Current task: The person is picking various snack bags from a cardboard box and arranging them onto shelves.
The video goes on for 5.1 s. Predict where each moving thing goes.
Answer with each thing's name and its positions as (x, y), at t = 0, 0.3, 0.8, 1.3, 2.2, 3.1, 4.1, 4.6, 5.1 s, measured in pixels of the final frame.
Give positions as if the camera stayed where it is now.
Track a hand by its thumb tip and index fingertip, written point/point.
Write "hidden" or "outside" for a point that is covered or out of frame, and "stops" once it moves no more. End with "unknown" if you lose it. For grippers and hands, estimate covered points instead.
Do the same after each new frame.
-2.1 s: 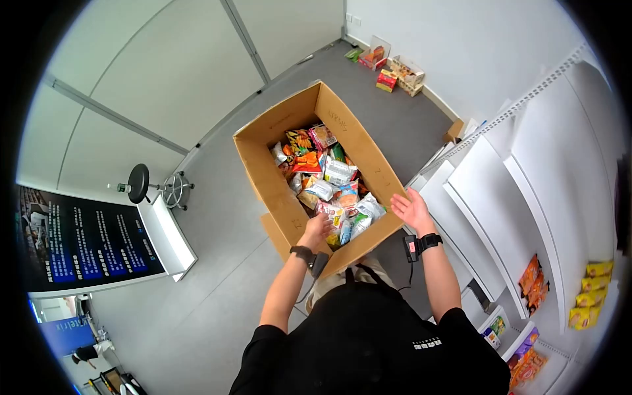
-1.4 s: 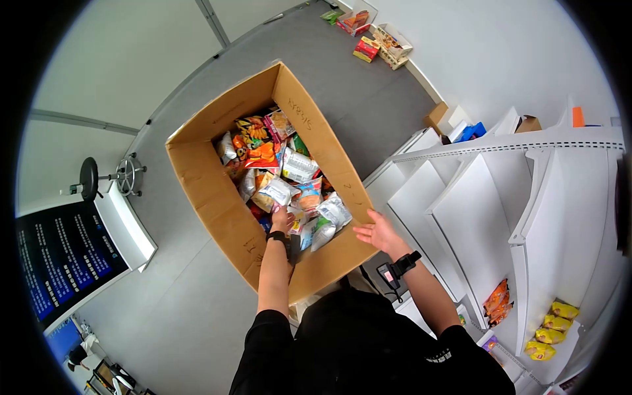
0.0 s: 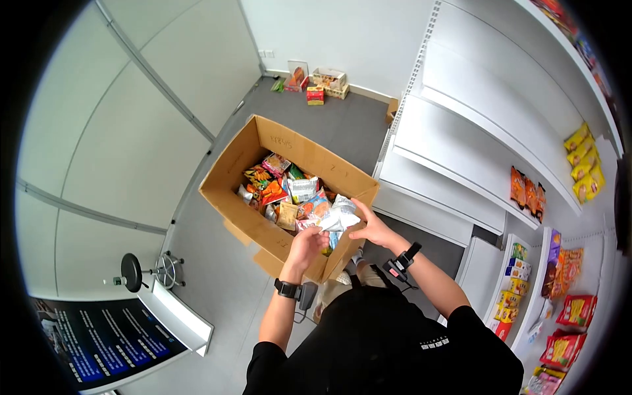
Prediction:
small white and blue pastry packet: (338, 219) (370, 231) (456, 262) (518, 321) (542, 313) (545, 307) stops
left hand: (317, 227)/(322, 231) (343, 232)/(346, 237) (448, 241)/(438, 251) (509, 292)/(502, 298) (539, 284)/(535, 288) (546, 270)/(544, 273) (538, 274)/(536, 277) (533, 280)/(531, 283) (533, 287)/(531, 290)
right hand: (351, 236)/(352, 201) (373, 246)/(383, 217) (450, 278)/(458, 267) (513, 326)/(510, 323) (542, 315)/(536, 314) (545, 306)/(536, 316) (532, 329)/(531, 328) (539, 322)/(537, 323) (524, 335)/(522, 336)

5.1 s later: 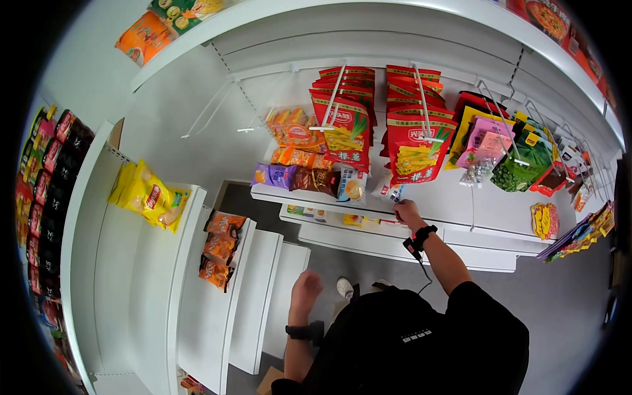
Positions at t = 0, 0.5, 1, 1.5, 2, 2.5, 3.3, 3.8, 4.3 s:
left hand: (307, 272)/(311, 275) (315, 277)/(320, 283) (320, 296)/(326, 299) (308, 327)/(315, 328) outside outside outside outside outside
right hand: (394, 207)/(395, 210) (392, 208)/(393, 209) (393, 210)/(394, 211) (390, 224)/(389, 226) (335, 290)/(335, 290) (290, 369)/(292, 369) outside outside outside

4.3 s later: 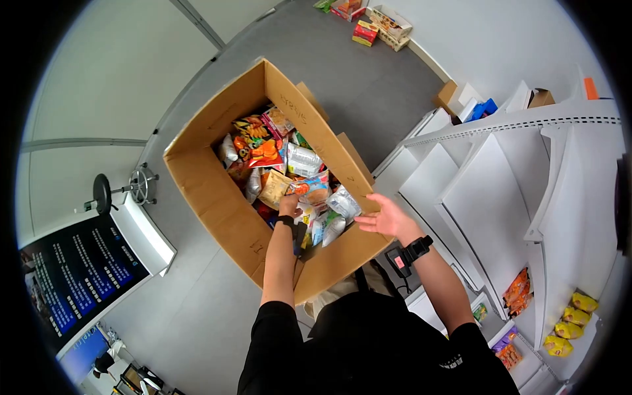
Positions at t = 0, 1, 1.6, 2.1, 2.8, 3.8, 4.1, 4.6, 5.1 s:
blue and white Oishi chip bag: (312, 189) (317, 188) (292, 225) (348, 336) (481, 376) (522, 379) (540, 363) (574, 325) (585, 308)
left hand: (301, 195)/(299, 197) (304, 187)/(305, 186) (262, 230)/(268, 226) (310, 337)/(326, 330) (468, 391)/(473, 382) (509, 393)/(526, 379) (529, 375)/(545, 361) (567, 343)/(572, 331) (581, 321)/(582, 315)
right hand: (369, 195)/(365, 197) (367, 200)/(366, 200) (356, 275)/(356, 248) (362, 376)/(389, 341) outside/(475, 385) outside/(529, 391) (532, 386)/(546, 379) (545, 375)/(552, 368) (549, 354)/(551, 348)

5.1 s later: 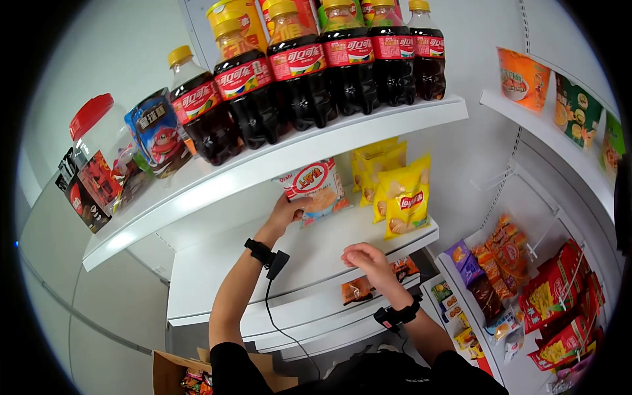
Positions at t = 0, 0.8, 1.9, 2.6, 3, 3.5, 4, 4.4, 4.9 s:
left hand: (310, 200)/(308, 199) (317, 185)/(313, 185) (268, 236)/(260, 228) outside/(211, 387) outside outside outside outside (227, 393)/(232, 394)
right hand: (351, 257)/(346, 253) (353, 254)/(346, 252) (333, 259)/(327, 262) (238, 366)/(237, 369) (213, 386)/(214, 388) (207, 372)/(209, 372) (214, 369)/(222, 370) stops

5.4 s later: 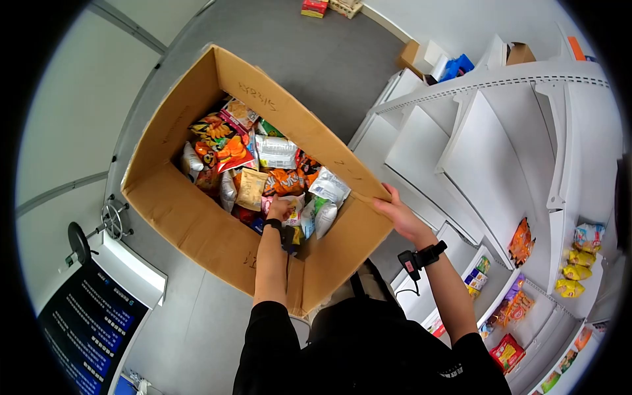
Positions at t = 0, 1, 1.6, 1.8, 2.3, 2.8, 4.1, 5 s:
white Panpan snack bag with colorful lettering: (285, 207) (300, 192) (450, 269) (482, 295) (509, 316) (541, 313) (588, 259) (586, 256)
left hand: (289, 202)/(277, 193) (275, 210)/(279, 208) (440, 291)/(439, 293) (480, 314)/(478, 315) (506, 333)/(511, 318) (530, 337)/(534, 323) (585, 265)/(582, 261) (584, 263)/(581, 255)
right hand: (378, 202)/(381, 186) (379, 219)/(387, 192) (461, 308)/(474, 273) (474, 319)/(485, 295) (502, 333)/(508, 318) (531, 333)/(539, 319) (557, 299)/(558, 292) (556, 300)/(558, 293)

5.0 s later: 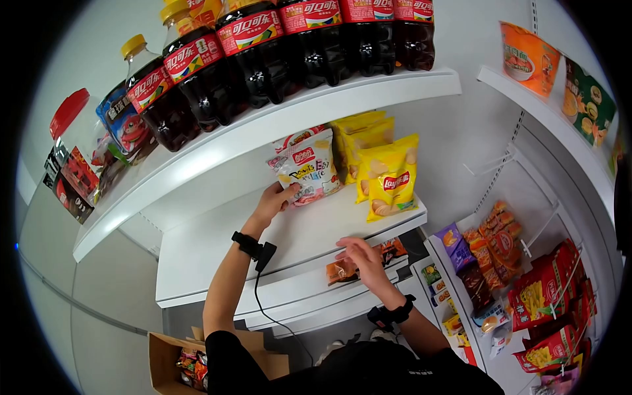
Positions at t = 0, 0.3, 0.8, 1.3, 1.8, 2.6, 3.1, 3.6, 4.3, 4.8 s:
left hand: (298, 184)/(294, 193) (297, 183)/(295, 193) (297, 183)/(295, 192) (285, 194)/(279, 189) (272, 256)/(265, 244) outside outside outside (200, 380)/(203, 380) (211, 360)/(215, 362)
right hand: (350, 248)/(342, 243) (350, 248)/(342, 243) (349, 249)/(341, 244) (349, 253)/(340, 246) (340, 262)/(332, 262) (253, 350)/(252, 352) (215, 376)/(217, 377) (197, 351)/(205, 350) (198, 353)/(209, 347) (195, 353)/(209, 346)

